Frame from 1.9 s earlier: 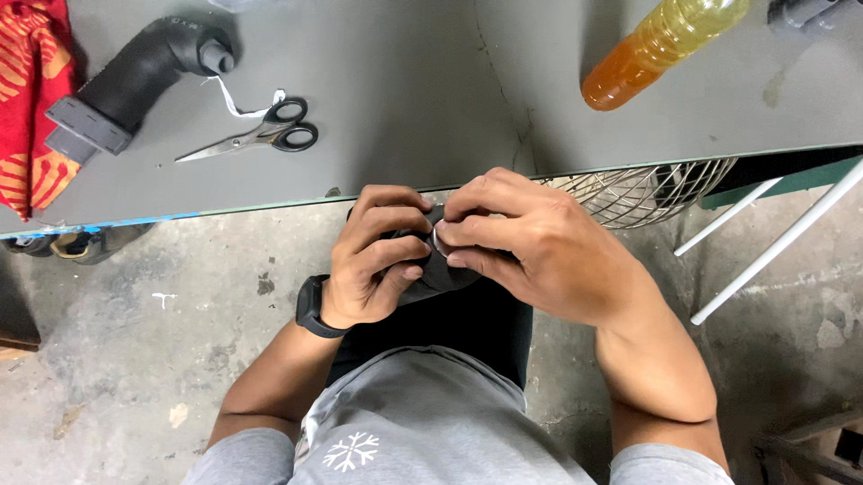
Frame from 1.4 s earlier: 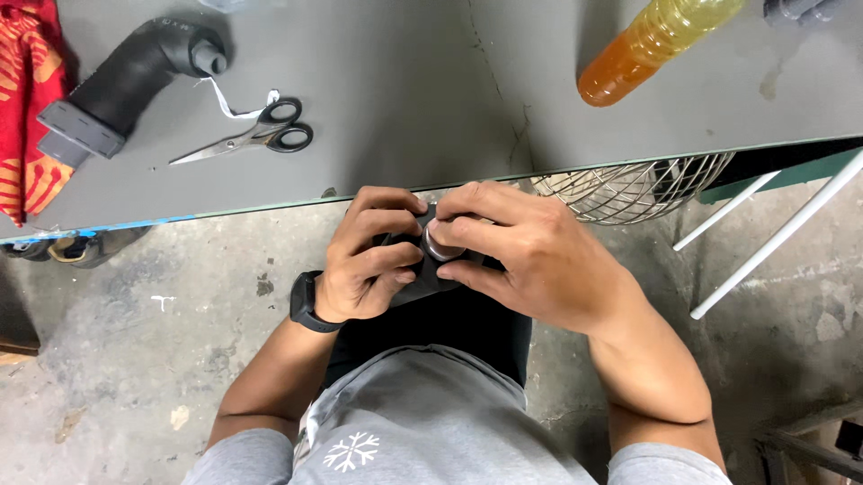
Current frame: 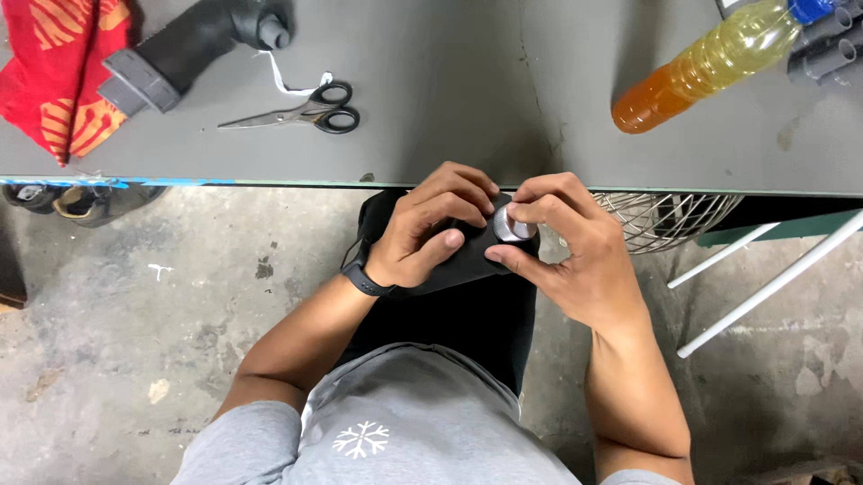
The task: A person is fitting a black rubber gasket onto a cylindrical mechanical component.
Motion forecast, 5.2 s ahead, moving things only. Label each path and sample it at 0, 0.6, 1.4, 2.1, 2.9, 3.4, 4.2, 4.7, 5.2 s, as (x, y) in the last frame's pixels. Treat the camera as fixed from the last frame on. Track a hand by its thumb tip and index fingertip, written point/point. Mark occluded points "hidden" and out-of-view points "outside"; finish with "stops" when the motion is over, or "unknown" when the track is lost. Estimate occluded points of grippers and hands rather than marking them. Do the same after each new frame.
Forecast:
black rubber-covered cylinder with silver cap: (472, 256) (465, 253) (519, 239) (536, 288) (533, 285) (522, 286) (531, 306) (535, 310) (530, 304)
left hand: (460, 233)/(482, 229) (462, 238)/(478, 221) (512, 247)/(529, 170) (549, 281)/(566, 243) (554, 265)/(558, 239) (552, 258)/(553, 226) (546, 291)/(573, 263) (555, 299)/(573, 270) (548, 287)/(551, 253)
right hand: (488, 248)/(511, 220) (488, 248)/(500, 212) (559, 216)/(564, 196) (605, 249)/(601, 235) (591, 261)/(592, 251) (596, 257)/(589, 247) (583, 300)/(570, 254) (584, 296)/(578, 246) (579, 288)/(577, 237)

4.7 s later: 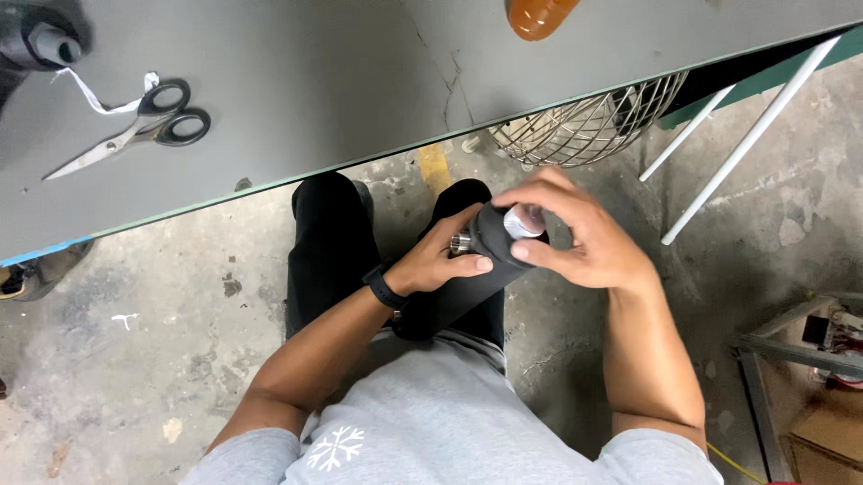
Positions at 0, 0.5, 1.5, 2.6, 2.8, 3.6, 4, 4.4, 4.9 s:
black rubber-covered cylinder with silver cap: (469, 276) (464, 270) (449, 253) (451, 248) (452, 248) (445, 258) (445, 253) stops
left hand: (491, 257)/(506, 217) (484, 244)/(485, 202) (473, 218)/(463, 197) (493, 242)/(463, 191) (489, 241)/(461, 190) (464, 217)/(480, 184) (465, 218)/(463, 191) (472, 222)/(466, 189) (477, 225)/(462, 191)
right hand: (508, 253)/(491, 198) (498, 247)/(480, 192) (493, 211)/(491, 207) (494, 215)/(488, 211) (501, 211)/(492, 205) (488, 228)/(487, 215) (496, 217)/(492, 214) (479, 224)/(490, 206) (488, 208)/(492, 203)

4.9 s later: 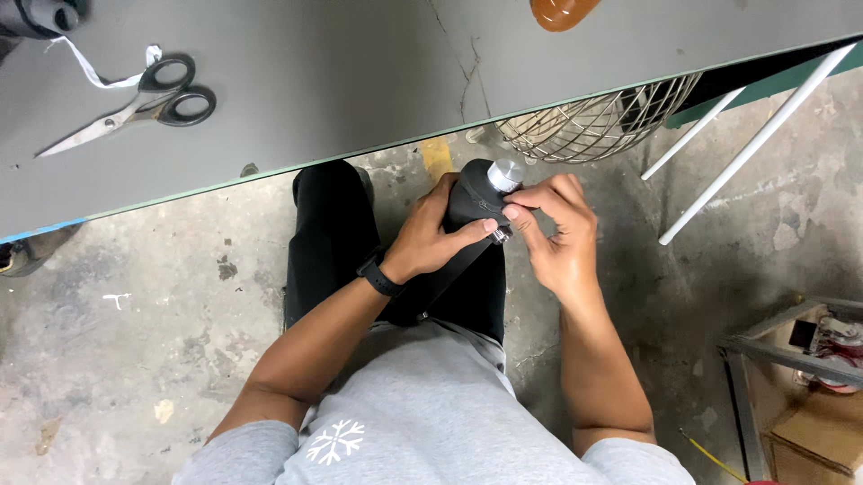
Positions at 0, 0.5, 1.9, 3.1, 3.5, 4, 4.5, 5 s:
black rubber-covered cylinder with silver cap: (456, 242) (451, 231) (459, 224) (465, 225) (491, 234) (504, 226) (506, 206) (510, 205)
left hand: (491, 222)/(476, 185) (482, 207)/(458, 178) (499, 215)/(460, 171) (495, 218)/(436, 122) (496, 178)/(496, 143) (507, 197)/(515, 135) (501, 191)/(526, 141) (572, 184)/(589, 90)
right hand: (505, 205)/(509, 200) (503, 210)/(491, 194) (491, 206)/(487, 187) (454, 296)/(507, 199) (461, 287)/(486, 197) (469, 282)/(513, 190) (478, 237)/(536, 180) (462, 221)/(483, 213)

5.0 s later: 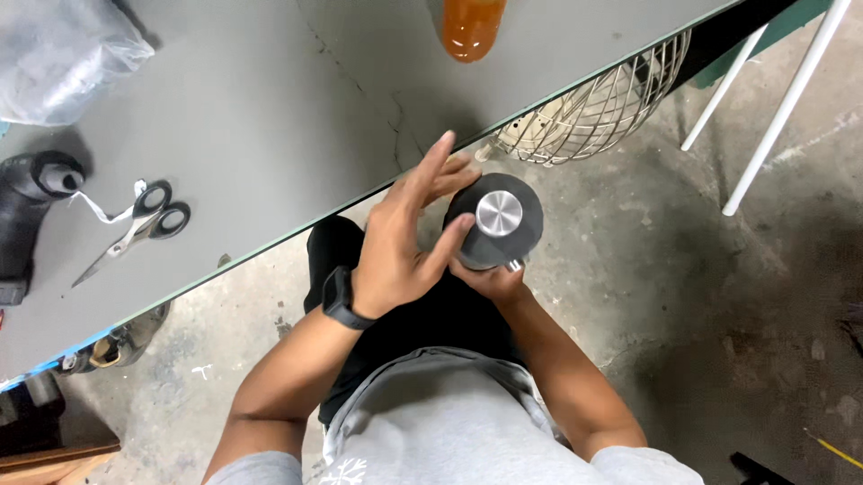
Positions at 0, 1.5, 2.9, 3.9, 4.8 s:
black rubber-covered cylinder with silver cap: (494, 226) (491, 210) (469, 197) (459, 203) (589, 267)
left hand: (470, 220)/(443, 137) (473, 184)/(506, 161) (473, 187)/(459, 142) (446, 178)/(440, 178) (416, 195)/(419, 216)
right hand: (455, 251)/(462, 242) (494, 200)/(515, 176) (451, 240)/(496, 173) (432, 247)/(475, 173) (554, 287)/(549, 205)

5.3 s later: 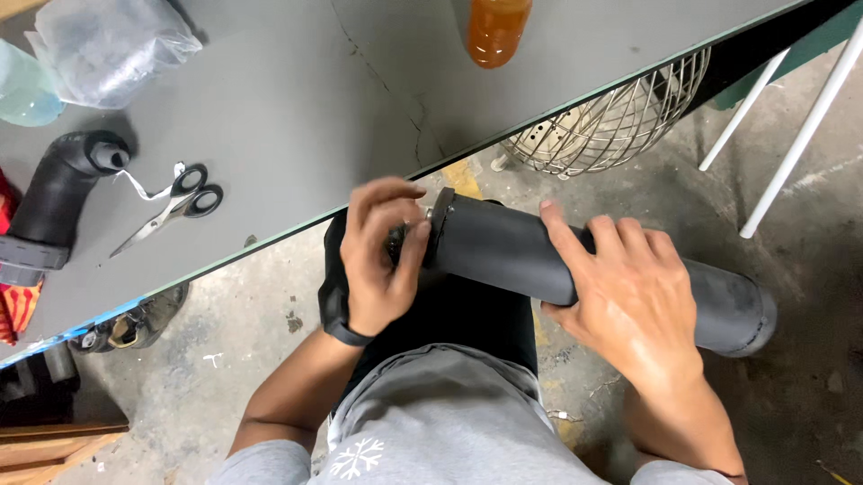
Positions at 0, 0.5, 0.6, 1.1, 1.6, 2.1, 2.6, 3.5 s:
black rubber-covered cylinder with silver cap: (587, 272) (548, 261) (548, 261) (510, 253) (500, 206) (506, 205) (514, 190) (515, 186)
left hand: (417, 221)/(421, 220) (428, 243)/(417, 225) (427, 240)/(417, 225) (441, 218)/(411, 188) (523, 216)/(528, 200) (524, 228)/(525, 197) (523, 205)/(536, 179) (530, 196)/(540, 164)
right hand: (551, 301)/(552, 211) (523, 293)/(541, 202) (523, 292)/(542, 200) (490, 283)/(527, 199) (483, 231)/(525, 207) (464, 247)/(512, 187) (489, 231)/(566, 155) (478, 202)/(532, 168)

